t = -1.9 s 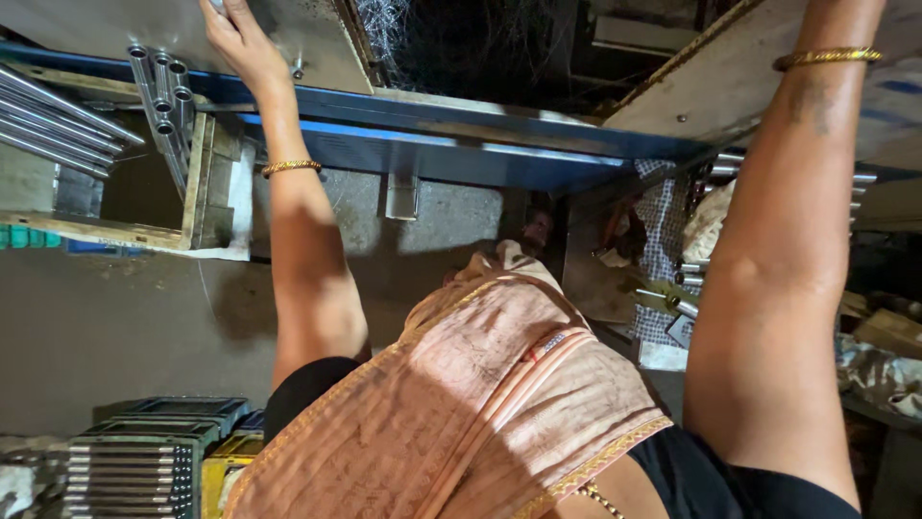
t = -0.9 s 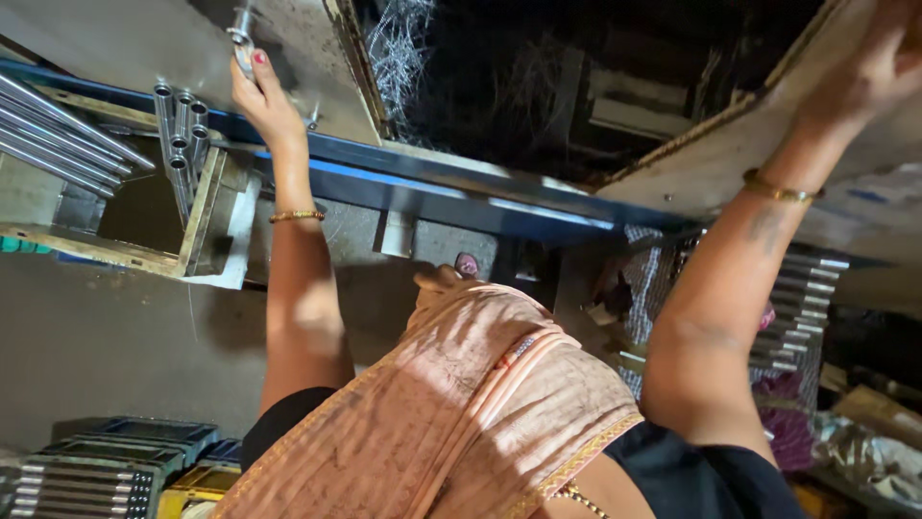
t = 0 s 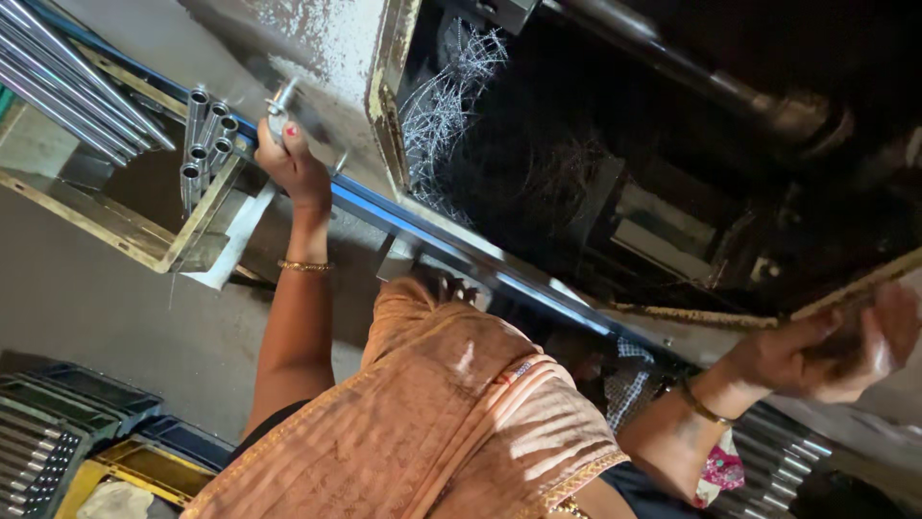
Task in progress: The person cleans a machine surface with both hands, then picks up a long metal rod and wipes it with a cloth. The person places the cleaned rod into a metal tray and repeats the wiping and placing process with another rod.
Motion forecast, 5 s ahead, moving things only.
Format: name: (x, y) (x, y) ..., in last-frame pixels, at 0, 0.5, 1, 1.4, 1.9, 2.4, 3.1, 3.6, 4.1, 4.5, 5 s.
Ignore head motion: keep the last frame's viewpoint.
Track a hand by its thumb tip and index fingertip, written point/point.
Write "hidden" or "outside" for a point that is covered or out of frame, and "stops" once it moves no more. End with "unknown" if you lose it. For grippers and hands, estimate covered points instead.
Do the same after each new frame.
sliding machine door with handle: (252, 36) (261, 35) (252, 30) (253, 18) (252, 21) outside outside outside outside (319, 22) (404, 62)
left hand: (290, 123)/(296, 133) (299, 129)/(307, 142) (292, 131)/(302, 146) (293, 132)/(301, 147) (288, 128)/(296, 144) (283, 110)/(289, 120) (262, 67)/(270, 67) (277, 70)/(285, 75) (358, 111)/(360, 109) (430, 170)/(429, 172) (500, 238)/(495, 238)
right hand: (845, 319)/(872, 311) (852, 320)/(875, 317) (865, 318)/(874, 296) (854, 323)/(863, 306) (850, 312)/(862, 293) (833, 283)/(836, 266) unknown

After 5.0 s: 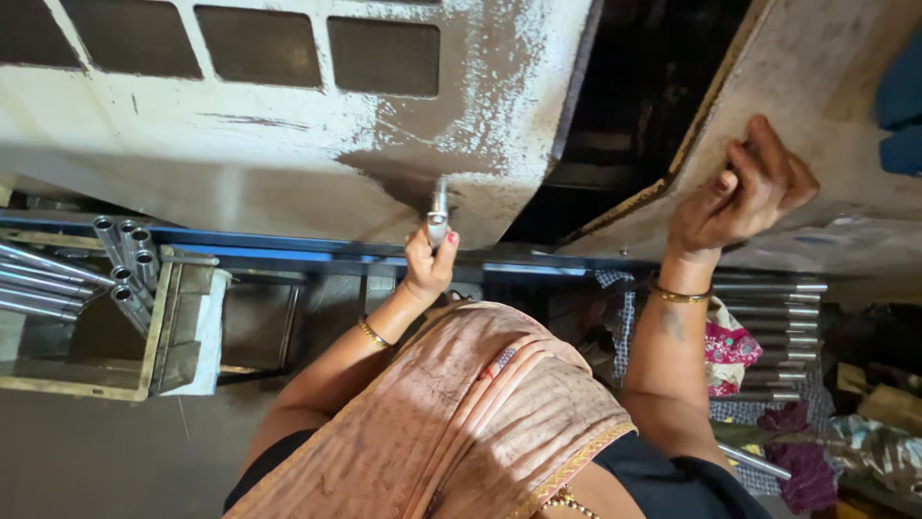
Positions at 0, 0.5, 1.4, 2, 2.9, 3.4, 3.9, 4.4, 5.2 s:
sliding machine door with handle: (288, 115) (359, 112) (387, 216) (607, 464) stops
cream and pink floral cloth: (728, 349) (728, 349) (728, 349) (728, 349) (739, 380) (618, 435) (541, 409) (514, 390) (545, 432)
shiny steel tube: (743, 457) (743, 457) (743, 457) (743, 457) (743, 457) (743, 457) (743, 457) (682, 402) (658, 396)
left hand: (453, 233)/(449, 235) (521, 245)/(518, 246) (521, 212)/(521, 198) (471, 340)/(480, 333) (560, 341)/(561, 330) (575, 353)/(584, 336) (519, 314)/(523, 293) (511, 334)/(508, 309) (541, 365)/(540, 342)
right hand: (730, 173)/(728, 143) (725, 194)/(732, 158) (616, 194)/(631, 176) (578, 343)/(606, 317) (699, 313)/(712, 297) (582, 424)/(565, 406) (593, 440)/(581, 424) (628, 383)/(632, 360) (679, 415)/(690, 405)

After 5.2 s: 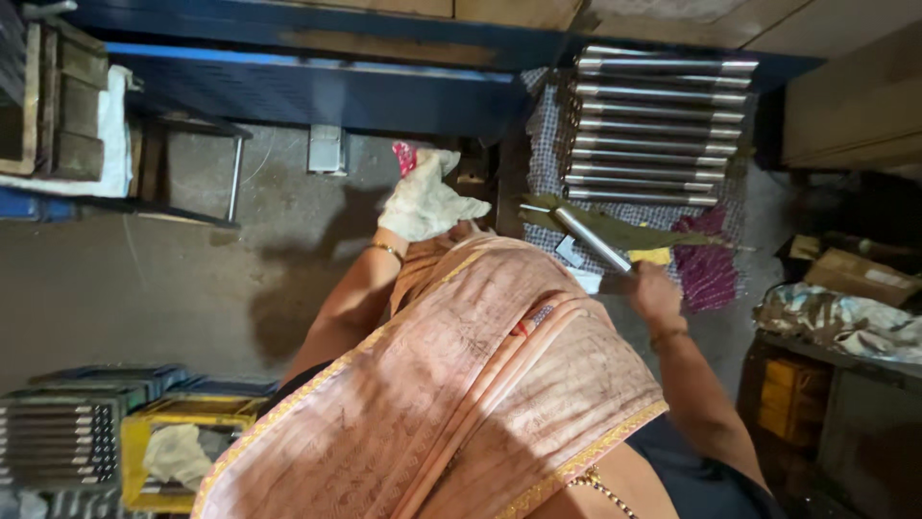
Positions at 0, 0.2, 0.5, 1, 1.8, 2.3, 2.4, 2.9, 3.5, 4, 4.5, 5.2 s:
cream and pink floral cloth: (429, 195) (442, 191) (473, 179) (485, 121) (420, 81) (411, 79) (412, 83) (374, 85) (512, 140) (535, 149) (500, 128) (546, 195)
shiny steel tube: (602, 248) (592, 256) (574, 183) (483, 102) (502, 145) (495, 144) (491, 142) (544, 133) (518, 78) (574, 98) (529, 79) (709, 165)
left hand: (468, 188)/(471, 167) (484, 192)/(487, 172) (509, 172)/(511, 162) (530, 98)/(523, 88) (463, 50)/(446, 49) (457, 47)/(435, 51) (460, 57)/(439, 60) (435, 58)/(415, 61) (550, 136)/(538, 131) (564, 137)/(558, 136) (537, 119)/(530, 120) (570, 226)/(563, 209)
right hand: (622, 269)/(634, 260) (598, 289)/(613, 281) (586, 242)/(601, 228) (514, 174)/(516, 139) (529, 194)/(518, 145) (548, 205)/(527, 147) (546, 210)/(529, 148) (588, 221)/(585, 155) (543, 189)/(554, 138) (631, 51)/(565, 39) (542, 155)/(559, 113) (870, 116)/(804, 128)

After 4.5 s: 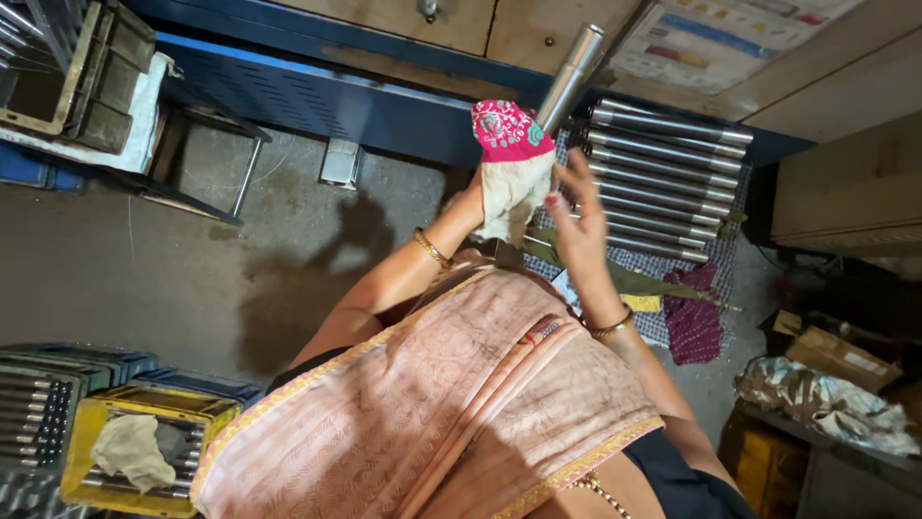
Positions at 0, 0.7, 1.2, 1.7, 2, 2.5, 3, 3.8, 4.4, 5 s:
cream and pink floral cloth: (511, 163) (552, 227) (548, 227) (562, 226) (547, 229) (499, 221) (652, 174) (684, 166) stops
shiny steel tube: (545, 123) (705, 221) (729, 246) (719, 255) (709, 262) (767, 272) (747, 276) (470, 175) (466, 138) (411, 110)
cleaning rod wrapped in green cloth: (634, 281) (634, 281) (634, 281) (634, 281) (634, 281) (634, 281) (634, 281) (605, 282) (657, 270) (707, 220)
left hand: (547, 159)/(541, 160) (567, 262)/(562, 245) (562, 278)/(559, 262) (572, 262)/(571, 249) (567, 259)/(569, 253) (498, 225)/(495, 225) (626, 206)/(636, 154) (460, 143)/(463, 163) (444, 113)/(456, 118) (369, 58)/(384, 81)
right hand: (548, 192)/(569, 156) (853, 194)/(793, 197) outside/(852, 252) outside/(884, 261) outside/(867, 278) outside (919, 377)/(878, 359) (652, 270)/(663, 291) (727, 264)/(718, 261) (721, 242)/(720, 227)

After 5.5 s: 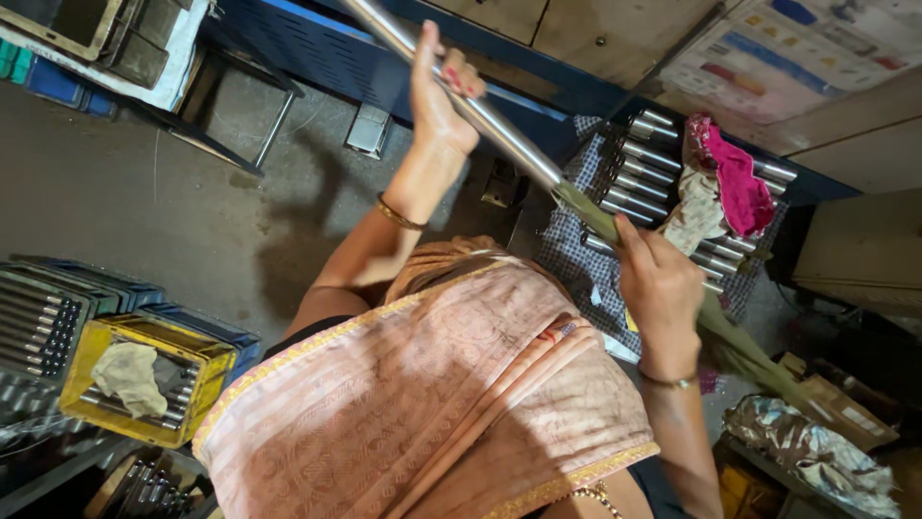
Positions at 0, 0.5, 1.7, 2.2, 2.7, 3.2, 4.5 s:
shiny steel tube: (454, 89) (445, 78) (499, 110) (672, 173) (610, 236) (579, 267) (447, 181)
cleaning rod wrapped in green cloth: (670, 281) (590, 232) (582, 233) (697, 186) (619, 244) (627, 282) (604, 286)
left hand: (426, 28)/(439, 55) outside/(397, 14) (525, 79)/(516, 100) (668, 198)/(672, 171) (598, 246)/(599, 241) (585, 263)/(588, 260) (455, 194)/(455, 170)
right hand: (621, 239)/(627, 220) (639, 327)/(646, 290) (712, 225)/(669, 215) (879, 191)/(870, 121) (731, 228)/(717, 223) (737, 292)/(746, 299) (727, 262)/(745, 259)

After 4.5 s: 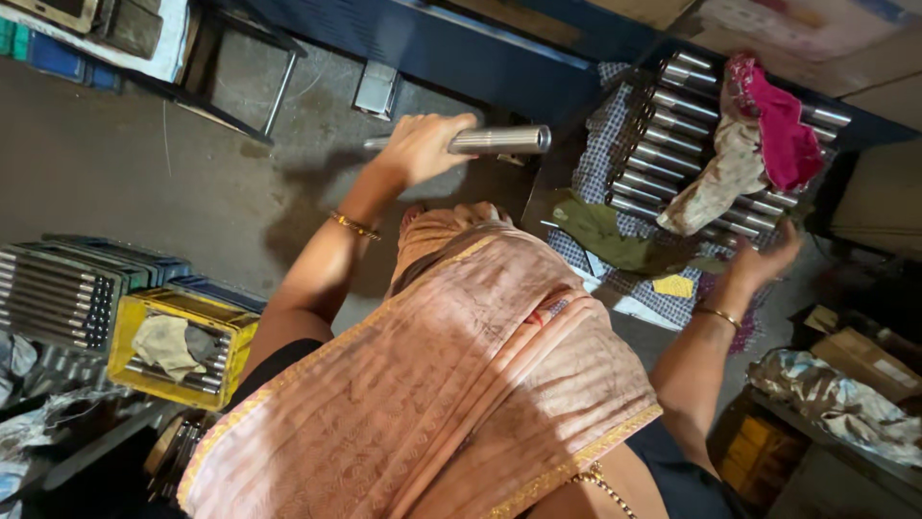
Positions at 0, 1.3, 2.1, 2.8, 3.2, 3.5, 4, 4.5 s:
shiny steel tube: (461, 141) (456, 167) (458, 117) (421, 99) (458, 12) outside (491, 54) (485, 119)
left hand: (471, 156)/(470, 130) (479, 183)/(481, 161) (405, 144)/(402, 123) (327, 34)/(326, 45) outside outside (491, 57)/(497, 23) (477, 119)/(467, 106)
right hand: (760, 215)/(780, 211) (441, 186)/(436, 155) (468, 127)/(480, 79) (509, 169)/(521, 139) (487, 121)/(503, 116) (491, 61)/(509, 58) (447, 61)/(462, 42) (465, 108)/(480, 93)

